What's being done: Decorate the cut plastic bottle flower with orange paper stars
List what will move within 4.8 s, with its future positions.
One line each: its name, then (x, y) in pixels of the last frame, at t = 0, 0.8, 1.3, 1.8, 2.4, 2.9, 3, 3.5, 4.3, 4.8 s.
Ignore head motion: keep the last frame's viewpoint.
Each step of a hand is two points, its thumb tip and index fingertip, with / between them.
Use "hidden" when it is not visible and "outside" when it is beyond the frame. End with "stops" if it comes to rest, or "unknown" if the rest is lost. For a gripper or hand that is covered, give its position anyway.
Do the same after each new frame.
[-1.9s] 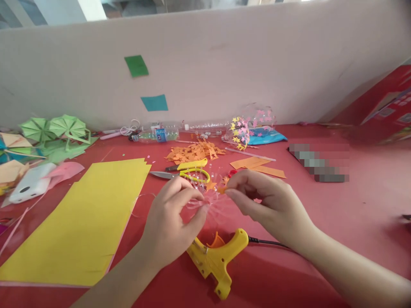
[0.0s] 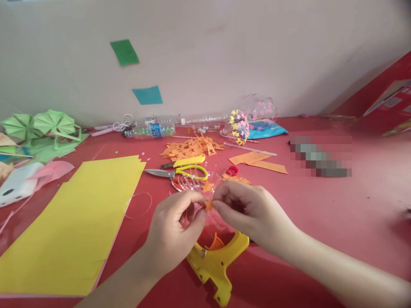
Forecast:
orange paper star: (209, 204) (208, 205) (206, 201) (205, 200) (205, 202) (204, 201) (204, 201) (204, 199) (199, 204) (199, 204)
left hand: (197, 209)/(206, 208) (199, 207)/(206, 207) (197, 209)/(203, 205) (205, 202)/(192, 199) (202, 203)/(188, 205) (202, 202)/(187, 205) (202, 202)/(187, 204) (194, 206)/(192, 203) (180, 199)/(183, 200) (174, 171)/(175, 173)
right hand: (218, 205)/(221, 212) (213, 206)/(216, 205) (221, 201)/(217, 197) (216, 205)/(210, 201) (212, 210)/(209, 207) (212, 213)/(210, 209) (211, 213)/(208, 206) (215, 210)/(217, 213) (218, 215)/(216, 220) (239, 195)/(230, 196)

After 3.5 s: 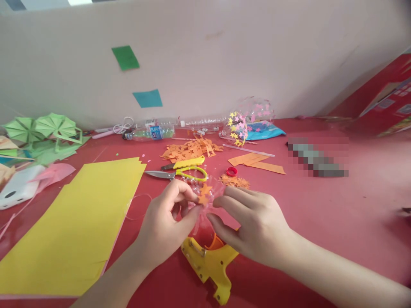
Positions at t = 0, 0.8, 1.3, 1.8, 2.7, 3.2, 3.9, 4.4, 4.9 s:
clear cut plastic bottle flower: (202, 204) (200, 206) (200, 206) (202, 202) (193, 199) (188, 197) (199, 183) (196, 181) (196, 181)
orange paper star: (204, 199) (199, 204) (199, 204) (209, 195) (179, 196) (172, 191) (184, 174) stops
left hand: (194, 206)/(192, 204) (181, 199)/(184, 201) (174, 172)/(175, 175) (181, 175)/(184, 175) (177, 188)/(182, 181) (170, 160)/(172, 164) (181, 166)/(183, 167) (162, 168)/(155, 173) (169, 182)/(163, 209)
right hand: (214, 210)/(217, 213) (217, 215)/(215, 220) (238, 195)/(229, 196) (231, 196)/(222, 194) (223, 199)/(220, 200) (225, 203)/(219, 205) (230, 189)/(223, 186) (236, 182)/(234, 183) (232, 178)/(230, 181)

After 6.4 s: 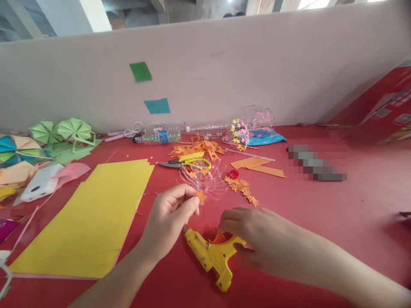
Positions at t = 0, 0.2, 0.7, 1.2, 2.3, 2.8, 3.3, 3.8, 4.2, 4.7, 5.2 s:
yellow hot glue gun: (214, 255) (213, 254) (242, 216) (242, 212) (242, 213) (221, 239) (213, 241) stops
orange paper star: (200, 197) (188, 186) (177, 178) (190, 185) (191, 185) (181, 179) (202, 199) (209, 212) (214, 185) (205, 188) (203, 188)
left hand: (197, 198)/(196, 212) (184, 189)/(186, 199) (174, 180)/(174, 189) (188, 189)/(187, 200) (187, 190)/(187, 201) (176, 185)/(179, 192) (198, 199)/(196, 213) (207, 210)/(205, 222) (198, 191)/(199, 186) (200, 191)/(204, 185) (200, 191)/(203, 188)
right hand: (240, 242)/(224, 241) (236, 249)/(219, 243) (233, 224)/(236, 219) (226, 221)/(239, 228) (226, 219)/(243, 229) (226, 238)/(224, 241) (225, 218)/(215, 218) (224, 213)/(216, 215) (223, 185)/(223, 194) (212, 187)/(213, 191) (209, 185)/(213, 190)

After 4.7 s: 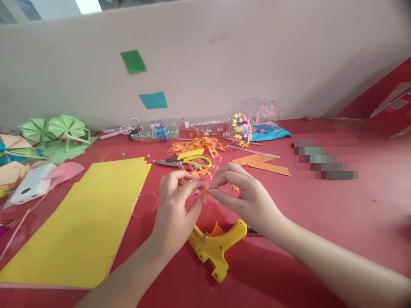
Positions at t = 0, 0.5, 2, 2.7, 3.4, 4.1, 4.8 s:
left hand: (199, 193)/(203, 187) (200, 193)/(203, 190) (199, 193)/(202, 192) (197, 193)/(200, 193) (172, 183)/(174, 181) (172, 194)/(183, 206) (203, 210)/(207, 217)
right hand: (212, 189)/(214, 194) (209, 187)/(213, 193) (212, 186)/(210, 190) (215, 190)/(204, 191) (246, 170)/(243, 174) (241, 183)/(240, 186) (233, 200)/(233, 198)

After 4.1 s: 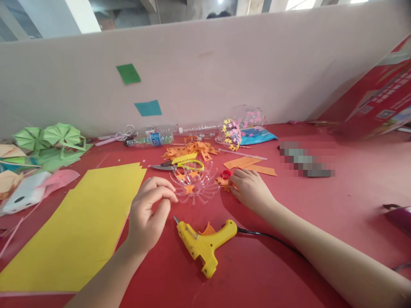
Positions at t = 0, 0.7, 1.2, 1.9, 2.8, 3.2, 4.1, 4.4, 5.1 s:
yellow hot glue gun: (204, 245) (204, 245) (204, 245) (202, 247) (224, 216) (224, 215) (207, 242) (200, 250) (201, 249)
orange paper star: hidden (217, 200) (207, 221) (170, 185) (180, 191) (180, 190) (177, 191) (187, 200) (206, 228)
left hand: (165, 195)/(175, 206) (193, 209)/(197, 215) (200, 219)/(202, 226) (164, 188)/(167, 196) (173, 193)/(175, 203) (173, 193)/(175, 203) (169, 193)/(173, 201) (181, 196)/(183, 204) (203, 224)/(200, 235)
right hand: (232, 185)/(231, 188) (220, 199)/(220, 197) (215, 220)/(208, 215) (222, 247)/(208, 244) (214, 228)/(227, 235) (215, 226)/(224, 234) (212, 243)/(211, 242) (218, 241)/(207, 240) (209, 222)/(211, 228)

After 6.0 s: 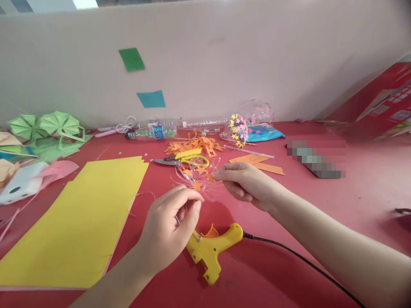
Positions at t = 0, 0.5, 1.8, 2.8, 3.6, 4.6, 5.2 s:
left hand: (197, 202)/(202, 207) (197, 201)/(203, 208) (195, 201)/(200, 207) (195, 201)/(200, 207) (191, 196)/(196, 202) stops
right hand: (213, 175)/(224, 183) (213, 177)/(220, 183) (220, 185)/(212, 178) (220, 182)/(213, 181) (224, 185)/(214, 179) (219, 186)/(216, 186) (223, 184)/(214, 181)

